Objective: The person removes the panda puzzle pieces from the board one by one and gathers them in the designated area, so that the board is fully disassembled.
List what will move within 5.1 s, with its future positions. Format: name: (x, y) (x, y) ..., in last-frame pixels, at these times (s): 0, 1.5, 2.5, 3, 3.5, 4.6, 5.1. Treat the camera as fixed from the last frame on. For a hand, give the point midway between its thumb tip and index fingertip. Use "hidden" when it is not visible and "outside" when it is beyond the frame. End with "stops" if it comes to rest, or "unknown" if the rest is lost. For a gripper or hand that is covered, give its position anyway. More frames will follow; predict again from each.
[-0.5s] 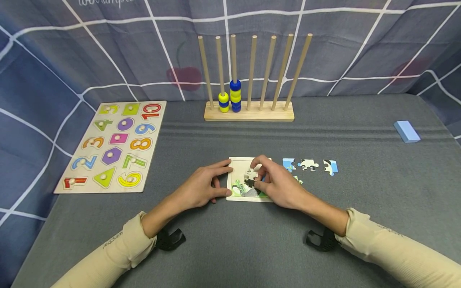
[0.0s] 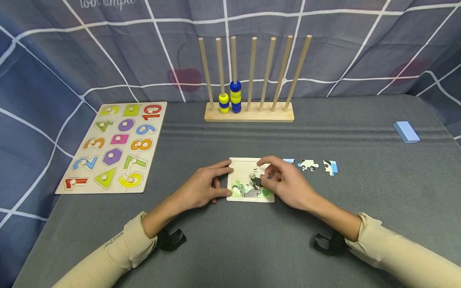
black and white panda puzzle piece: (256, 180) (310, 183) (311, 179) stops
right hand: (258, 175) (312, 184) (310, 186) (311, 186) (291, 184) (259, 183) (259, 184)

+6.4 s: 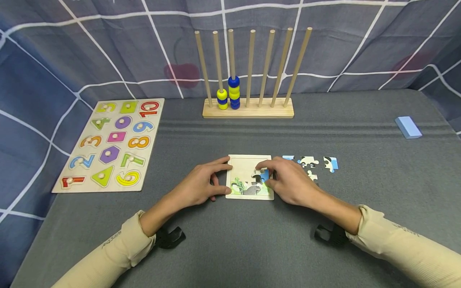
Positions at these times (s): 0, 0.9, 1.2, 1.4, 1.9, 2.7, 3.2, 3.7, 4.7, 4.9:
blue-edged panda puzzle piece: (261, 175) (278, 175) (290, 178) (299, 181) (333, 179) stops
right hand: (261, 177) (277, 177) (291, 180) (299, 182) (332, 179) (335, 181) (335, 181) (333, 179) (257, 191) (245, 189)

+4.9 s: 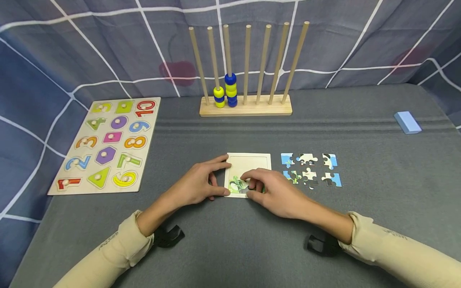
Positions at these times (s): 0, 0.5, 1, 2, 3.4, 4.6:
green leafy corner puzzle piece: (236, 186) (235, 186) (235, 185) (234, 185) (292, 198) (294, 198)
right hand: (243, 188) (234, 186) (234, 188) (235, 183) (293, 197) (292, 198)

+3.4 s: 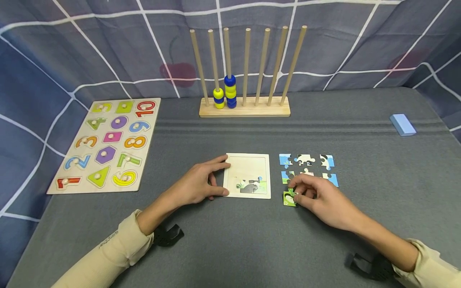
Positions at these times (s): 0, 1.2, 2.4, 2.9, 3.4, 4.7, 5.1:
right hand: (290, 196) (290, 198) (251, 190) (249, 190) (249, 191) (250, 189) (259, 188)

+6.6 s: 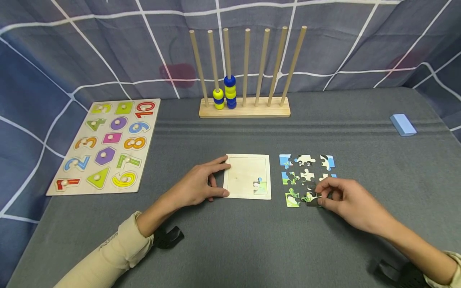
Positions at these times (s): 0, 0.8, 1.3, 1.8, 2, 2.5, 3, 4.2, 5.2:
green grass corner puzzle piece: (261, 188) (261, 188) (261, 188) (261, 188) (261, 188) (260, 188) (261, 187) (262, 190) (299, 191)
right hand: (317, 198) (315, 199) (293, 194) (263, 189) (259, 189) (259, 190) (259, 188) (262, 188) (299, 187)

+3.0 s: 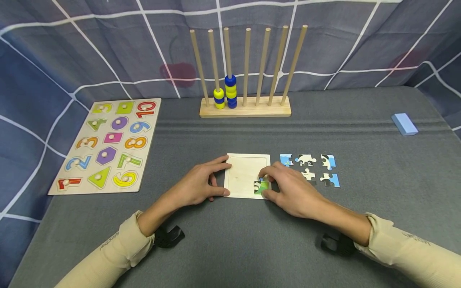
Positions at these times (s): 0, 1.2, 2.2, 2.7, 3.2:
green grass corner puzzle piece: (261, 187) (262, 190) (300, 191) (331, 199) hidden
right hand: (260, 188) (263, 188) (299, 186) (331, 196) unknown

